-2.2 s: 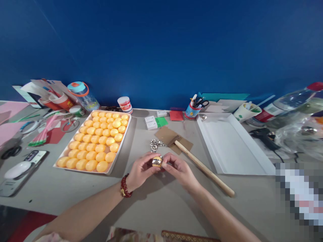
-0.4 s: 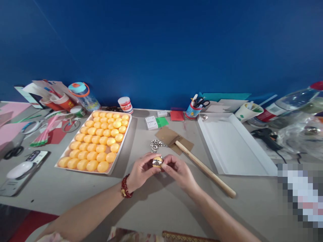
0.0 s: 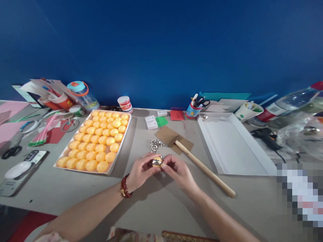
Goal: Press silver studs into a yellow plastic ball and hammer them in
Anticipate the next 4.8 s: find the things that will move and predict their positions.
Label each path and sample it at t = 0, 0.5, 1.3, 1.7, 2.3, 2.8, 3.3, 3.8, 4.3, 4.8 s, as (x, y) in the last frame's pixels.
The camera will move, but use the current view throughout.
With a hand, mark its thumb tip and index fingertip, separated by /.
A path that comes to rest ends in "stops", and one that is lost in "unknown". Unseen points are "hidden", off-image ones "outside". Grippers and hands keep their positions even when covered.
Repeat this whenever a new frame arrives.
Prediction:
yellow plastic ball with silver studs: (157, 161) (157, 161) (157, 160) (157, 161) (157, 161) (152, 156) (150, 153) stops
wooden-handled hammer: (201, 165) (201, 165) (201, 165) (201, 165) (201, 165) (201, 163) (184, 166) (183, 166) stops
left hand: (161, 168)/(161, 156) (160, 168)/(161, 157) (160, 167)/(160, 155) (159, 167)/(160, 155) (160, 166)/(159, 155) (152, 161)/(154, 150) (150, 156)/(152, 146) (150, 155)/(151, 146) stops
right hand: (163, 164)/(165, 168) (162, 164)/(165, 168) (163, 163)/(164, 169) (163, 163)/(164, 168) (163, 164)/(164, 168) (192, 155)/(188, 153) (179, 163)/(174, 159) (176, 164)/(171, 160) stops

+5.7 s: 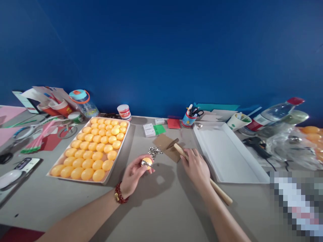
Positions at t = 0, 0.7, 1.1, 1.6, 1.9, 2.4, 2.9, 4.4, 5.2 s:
yellow plastic ball with silver studs: (147, 163) (155, 174) (156, 177) (157, 180) (156, 180) (155, 177) (155, 176) (158, 176) (159, 175)
left hand: (147, 165)/(151, 158) (155, 180)/(157, 166) (158, 187)/(162, 171) (161, 193)/(163, 172) (161, 187)/(164, 173) (159, 182)/(161, 171) (161, 184)/(162, 168) (160, 183)/(163, 170) (157, 178)/(161, 169)
right hand: (184, 155)/(184, 152) (159, 176)/(153, 172) (159, 180)/(154, 180) (159, 181)/(155, 186) (156, 183)/(151, 175) (157, 176)/(153, 173) (160, 174)/(153, 174) (157, 177)/(154, 177) (160, 172)/(156, 178)

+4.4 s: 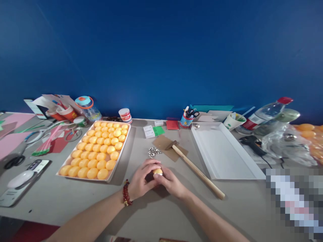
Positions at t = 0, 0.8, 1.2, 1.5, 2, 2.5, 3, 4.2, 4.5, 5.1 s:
yellow plastic ball with silver studs: (157, 173) (158, 172) (157, 173) (158, 175) (159, 178) (160, 179) (161, 180) (158, 174) (157, 174) (156, 172)
left hand: (159, 180)/(162, 168) (156, 175)/(160, 167) (159, 183)/(162, 167) (160, 183)/(163, 170) (160, 186)/(164, 172) (161, 188)/(166, 173) (160, 187)/(166, 174) (158, 182)/(161, 167) (157, 181)/(160, 168) (155, 179)/(159, 166)
right hand: (156, 174)/(154, 174) (159, 169)/(156, 175) (160, 170)/(156, 177) (155, 177)/(156, 181) (155, 184)/(150, 177) (153, 186)/(155, 185) (153, 187)/(155, 185) (160, 174)/(156, 175) (164, 169)/(156, 177) (161, 171)/(156, 179)

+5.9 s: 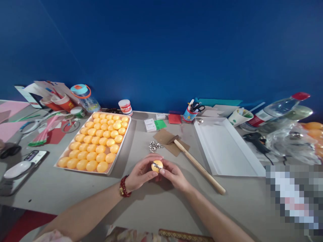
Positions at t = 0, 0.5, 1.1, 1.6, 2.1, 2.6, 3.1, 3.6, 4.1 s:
left hand: (156, 174)/(161, 160) (155, 169)/(161, 163) (153, 167)/(162, 161) (158, 180)/(163, 163) (157, 176)/(160, 163) (157, 174)/(161, 162) stops
right hand: (160, 169)/(155, 167) (156, 173)/(154, 167) (156, 174)/(155, 164) (157, 176)/(157, 169) (162, 170)/(159, 172) (166, 165)/(161, 172) (163, 168)/(161, 172) stops

